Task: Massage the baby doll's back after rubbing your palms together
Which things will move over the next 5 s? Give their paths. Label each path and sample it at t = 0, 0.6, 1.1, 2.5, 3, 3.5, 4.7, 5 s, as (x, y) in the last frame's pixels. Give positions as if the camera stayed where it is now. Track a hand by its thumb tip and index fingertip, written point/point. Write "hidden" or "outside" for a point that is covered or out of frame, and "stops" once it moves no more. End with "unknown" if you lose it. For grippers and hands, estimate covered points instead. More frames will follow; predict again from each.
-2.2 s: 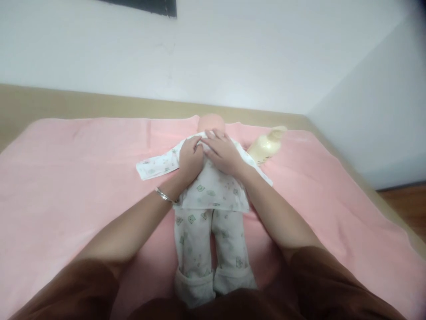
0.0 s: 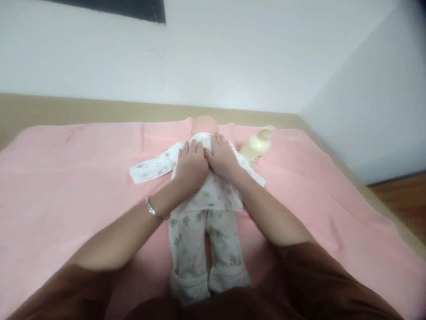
left hand: (201, 155)/(202, 145) (198, 149)/(197, 141) (203, 156)/(203, 145) (197, 145)/(198, 143) (199, 149)/(199, 146) unknown
right hand: (206, 148)/(213, 136) (207, 149)/(209, 148) (207, 147)/(211, 143) (206, 153)/(206, 145) (206, 147)/(211, 142) (205, 150)/(207, 144) (204, 148)/(210, 139) (204, 146)/(210, 141)

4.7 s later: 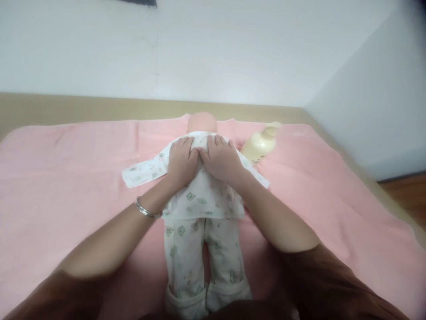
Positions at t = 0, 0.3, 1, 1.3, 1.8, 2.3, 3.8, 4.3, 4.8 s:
right hand: (201, 148)/(209, 138) (202, 146)/(209, 140) (203, 150)/(207, 146) (205, 149)/(205, 153) (205, 144)/(209, 145) (206, 147)/(208, 144) (202, 154)/(191, 143) (199, 156)/(192, 148) (267, 99)/(253, 98)

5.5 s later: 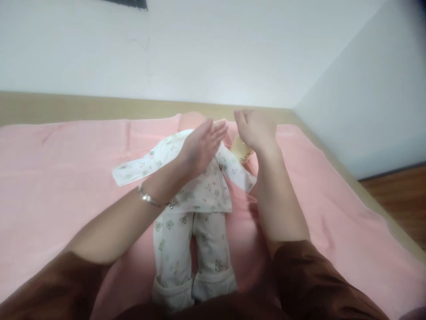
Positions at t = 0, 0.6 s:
left hand: (210, 121)/(225, 120) (198, 113)/(215, 117)

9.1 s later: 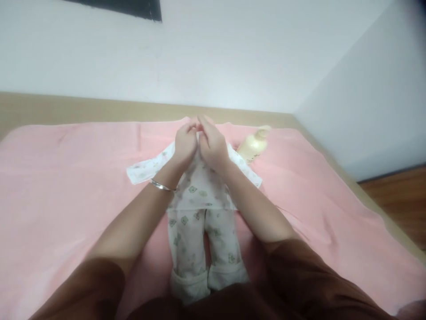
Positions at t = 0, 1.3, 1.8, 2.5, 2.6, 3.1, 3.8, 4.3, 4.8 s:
left hand: (194, 130)/(203, 128) (201, 150)/(199, 142) (193, 150)/(196, 142) (188, 148)/(193, 142) (188, 147)/(193, 142) (189, 147)/(194, 141) (190, 147)/(194, 140) (188, 147)/(194, 141) (192, 148)/(193, 140)
right hand: (203, 133)/(194, 118) (207, 144)/(200, 140) (197, 163)/(190, 148) (193, 171)/(190, 152) (194, 166)/(184, 153) (199, 153)/(193, 140) (200, 151)/(195, 141) (197, 160)/(187, 152) (202, 150)/(205, 136)

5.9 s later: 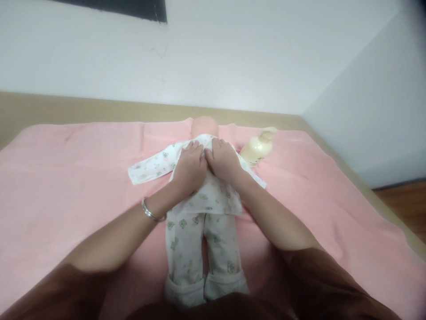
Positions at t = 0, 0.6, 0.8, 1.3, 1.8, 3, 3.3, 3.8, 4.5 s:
left hand: (201, 156)/(206, 149) (199, 152)/(198, 144) (198, 152)/(197, 142) (199, 159)/(201, 148) (196, 150)/(198, 152) (196, 150)/(195, 142) (196, 150)/(195, 142) (198, 152)/(201, 151) (198, 152)/(200, 145)
right hand: (209, 148)/(211, 146) (208, 153)/(208, 141) (207, 154)/(208, 140) (205, 151)/(209, 139) (205, 154)/(206, 148) (206, 152)/(207, 144) (207, 152)/(209, 139) (207, 152)/(208, 140) (209, 154)/(210, 156)

